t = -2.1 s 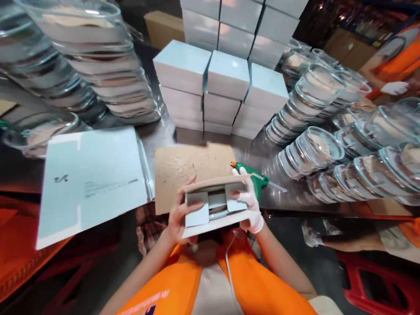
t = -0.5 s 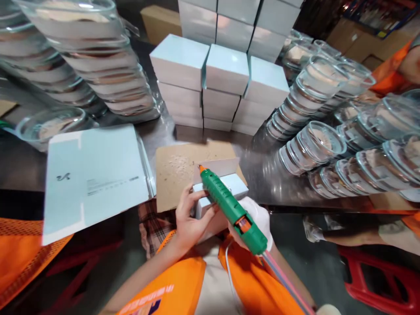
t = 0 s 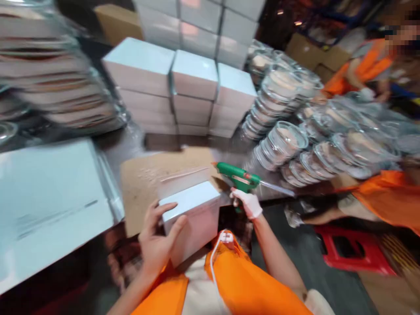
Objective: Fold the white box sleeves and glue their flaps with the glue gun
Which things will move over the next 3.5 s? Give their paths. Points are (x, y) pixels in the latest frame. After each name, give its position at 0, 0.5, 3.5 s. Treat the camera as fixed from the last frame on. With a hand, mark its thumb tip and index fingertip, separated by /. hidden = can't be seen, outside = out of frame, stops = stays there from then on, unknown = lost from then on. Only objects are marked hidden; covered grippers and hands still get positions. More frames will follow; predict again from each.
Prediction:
white box sleeve: (192, 214) hidden (235, 67)
white box sleeve: (49, 206) hidden (168, 215)
right hand: (227, 185)/(227, 196) (219, 187)/(219, 179) (209, 187)/(203, 172)

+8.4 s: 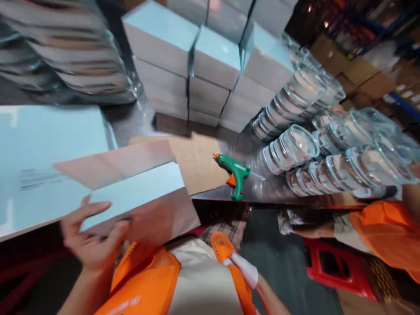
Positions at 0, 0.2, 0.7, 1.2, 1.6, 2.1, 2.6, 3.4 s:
green glue gun: (235, 170) (235, 170) (235, 170) (234, 170) (256, 177) (206, 206) (214, 191) (228, 166)
white box sleeve: (135, 197) (169, 194) (192, 213) (182, 207) (197, 203) (194, 207) (184, 208) (184, 216)
left hand: (131, 211)/(118, 204) (152, 203)/(144, 195) (175, 222)/(171, 204) (171, 208)/(166, 200) (187, 197)/(182, 189) (192, 203)/(186, 194) (171, 205)/(165, 196) (167, 202)/(156, 182)
right hand: (225, 251)/(226, 277) (240, 215)/(232, 217) (205, 221)/(209, 200) (235, 185)/(240, 185) (232, 194)/(231, 198) (206, 213)/(208, 212) unknown

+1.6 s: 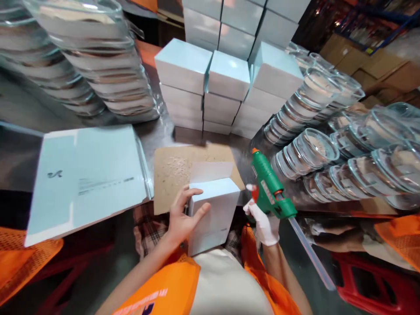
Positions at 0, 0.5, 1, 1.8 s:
green glue gun: (270, 184) (222, 212) (230, 197) (242, 173)
white box sleeve: (213, 208) (210, 212) (201, 213) (203, 220)
left hand: (204, 202)/(199, 196) (209, 209)/(204, 200) (190, 210)/(185, 201) (187, 206)/(178, 188)
right hand: (247, 200)/(246, 204) (222, 218)/(223, 217) unknown

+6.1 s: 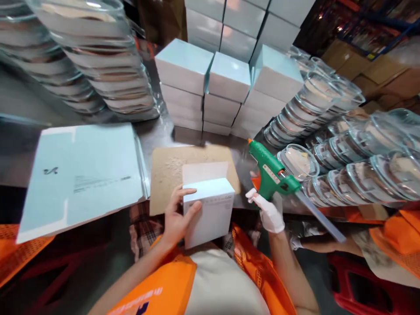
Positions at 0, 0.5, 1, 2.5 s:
green glue gun: (272, 171) (263, 179) (255, 186) (233, 169)
white box sleeve: (208, 207) (208, 211) (197, 211) (201, 209)
left hand: (197, 202)/(193, 196) (208, 206)/(203, 198) (188, 205)/(184, 198) (180, 185)/(178, 186)

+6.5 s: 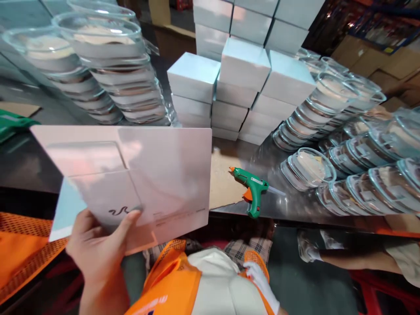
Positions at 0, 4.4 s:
green glue gun: (251, 184) (262, 198)
white box sleeve: (135, 184) (205, 219)
left hand: (138, 207)/(111, 210) (197, 212)/(191, 204)
right hand: (245, 272)/(241, 275) (250, 208)/(252, 211)

